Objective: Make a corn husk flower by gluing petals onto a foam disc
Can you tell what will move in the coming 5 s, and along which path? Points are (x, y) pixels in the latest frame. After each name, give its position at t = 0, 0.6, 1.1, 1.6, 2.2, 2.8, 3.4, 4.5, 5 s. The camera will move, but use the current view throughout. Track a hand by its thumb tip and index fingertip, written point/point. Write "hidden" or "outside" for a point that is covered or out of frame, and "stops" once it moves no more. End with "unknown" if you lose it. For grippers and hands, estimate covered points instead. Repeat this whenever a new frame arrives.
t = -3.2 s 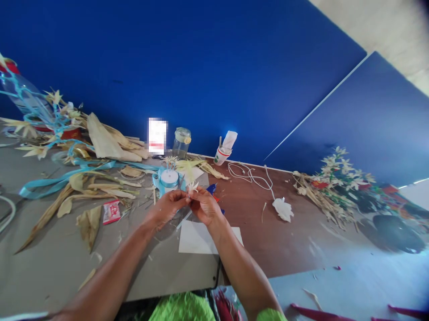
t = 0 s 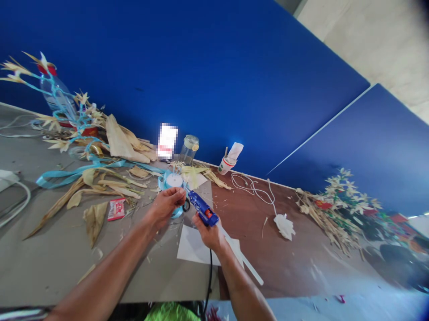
small corn husk flower: (186, 187) (186, 188) (186, 188) (186, 186) (186, 187) (185, 188) (185, 188) (196, 193) (200, 194)
left hand: (187, 191)/(184, 197) (187, 191)/(184, 198) (188, 191)/(184, 197) (189, 191)/(185, 196) (189, 194)/(184, 194) (187, 194)/(184, 196) (185, 193)/(182, 195) (192, 202)/(190, 203) (197, 205)/(192, 209)
right hand: (195, 217)/(196, 218) (196, 216)/(197, 219) (196, 216)/(197, 219) (197, 216)/(198, 219) (196, 216)/(199, 219) (196, 217)/(198, 221) (194, 217)/(197, 220) (199, 197)/(195, 188) (201, 200)/(197, 197)

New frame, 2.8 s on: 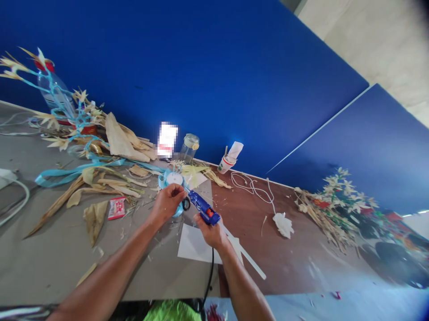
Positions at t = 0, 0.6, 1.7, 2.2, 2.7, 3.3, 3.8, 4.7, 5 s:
blue hot glue gun: (203, 208) (202, 208) (207, 195) stops
small corn husk flower: (186, 187) (185, 187) (197, 192) (201, 193) (198, 194) (189, 194) (191, 192) (193, 193) (189, 194)
left hand: (188, 193)/(184, 194) (186, 192)/(183, 193) (192, 201)/(191, 202) (198, 203)/(193, 208) (196, 201)/(191, 205) (187, 199)/(187, 202) (193, 197)/(187, 203) (190, 201)/(188, 205) (188, 201)/(186, 206)
right hand: (196, 215)/(198, 220) (195, 216)/(198, 219) (200, 196)/(196, 187) (202, 199)/(197, 196) (197, 197)/(199, 196) (189, 192)/(195, 197) (196, 194)/(193, 192) (190, 195)/(195, 198) (189, 195)/(193, 198)

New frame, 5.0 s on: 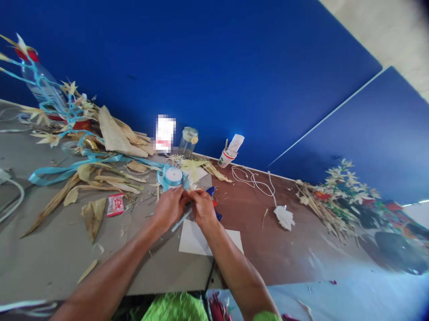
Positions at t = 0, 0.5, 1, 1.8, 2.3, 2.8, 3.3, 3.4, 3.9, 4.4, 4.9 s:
small corn husk flower: (188, 189) (188, 185) (190, 184) (190, 165) (184, 165) (180, 164) (180, 164) (180, 164) (181, 165) (182, 167) (189, 174)
left hand: (187, 197)/(186, 201) (190, 194)/(184, 199) (189, 193)/(187, 196) (172, 177)/(171, 183) stops
right hand: (188, 191)/(192, 193) (193, 187)/(192, 188) (191, 186)/(188, 186) (193, 164)/(195, 166) (186, 164)/(188, 165) (183, 164)/(184, 166) (183, 166)/(183, 166) (183, 166)/(183, 167) (183, 166)/(183, 166) (183, 166)/(184, 165) (193, 168)/(194, 163)

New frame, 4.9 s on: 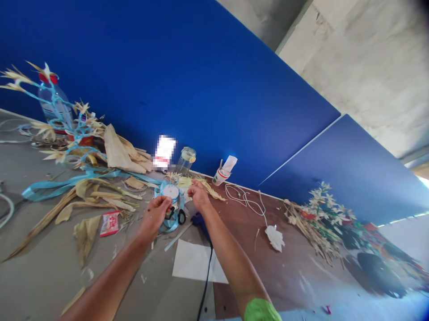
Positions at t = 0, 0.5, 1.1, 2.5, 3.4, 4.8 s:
small corn husk flower: (186, 192) (183, 196) (183, 195) (176, 192) (175, 200) (184, 194)
left hand: (173, 198)/(171, 205) (178, 202)/(177, 198) (179, 203)/(177, 204) (169, 192)/(169, 195) (175, 200)/(171, 202) (169, 201)/(171, 200)
right hand: (190, 186)/(192, 181) (188, 194)/(187, 189) (194, 190)/(191, 184) (180, 197)/(175, 195) (178, 201)/(174, 201) (184, 188)/(185, 190)

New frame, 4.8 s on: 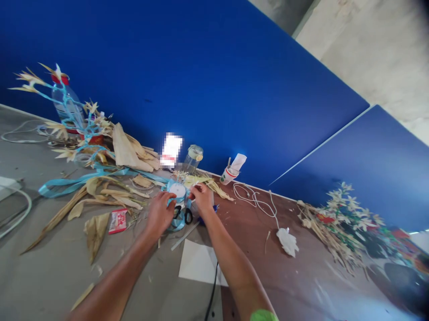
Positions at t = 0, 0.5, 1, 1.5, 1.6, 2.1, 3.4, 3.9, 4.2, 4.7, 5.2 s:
small corn husk flower: (190, 193) (187, 183) (185, 183) (186, 183) (186, 183) (186, 183) (194, 184) stops
right hand: (191, 187)/(192, 188) (188, 184)/(188, 185) (188, 185)/(187, 187) (188, 187)/(188, 187) (188, 186)/(187, 187) (187, 187)/(186, 185) (220, 184)/(218, 181) (194, 198)/(196, 212) (190, 210)/(193, 221) (194, 223)/(194, 232) (195, 224)/(195, 230)

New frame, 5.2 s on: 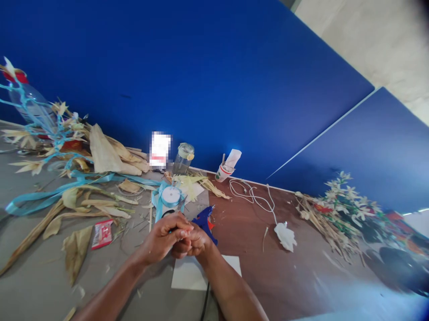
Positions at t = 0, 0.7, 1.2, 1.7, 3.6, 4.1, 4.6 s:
left hand: (187, 229)/(189, 234) (163, 201)/(163, 215) (151, 197)/(149, 195) (143, 194)/(143, 201) unknown
right hand: (184, 235)/(186, 239) (176, 227)/(172, 228) (189, 204)/(190, 217) (146, 227)/(156, 224) (135, 216)/(142, 218) (140, 213)/(145, 219) (156, 206)/(156, 213)

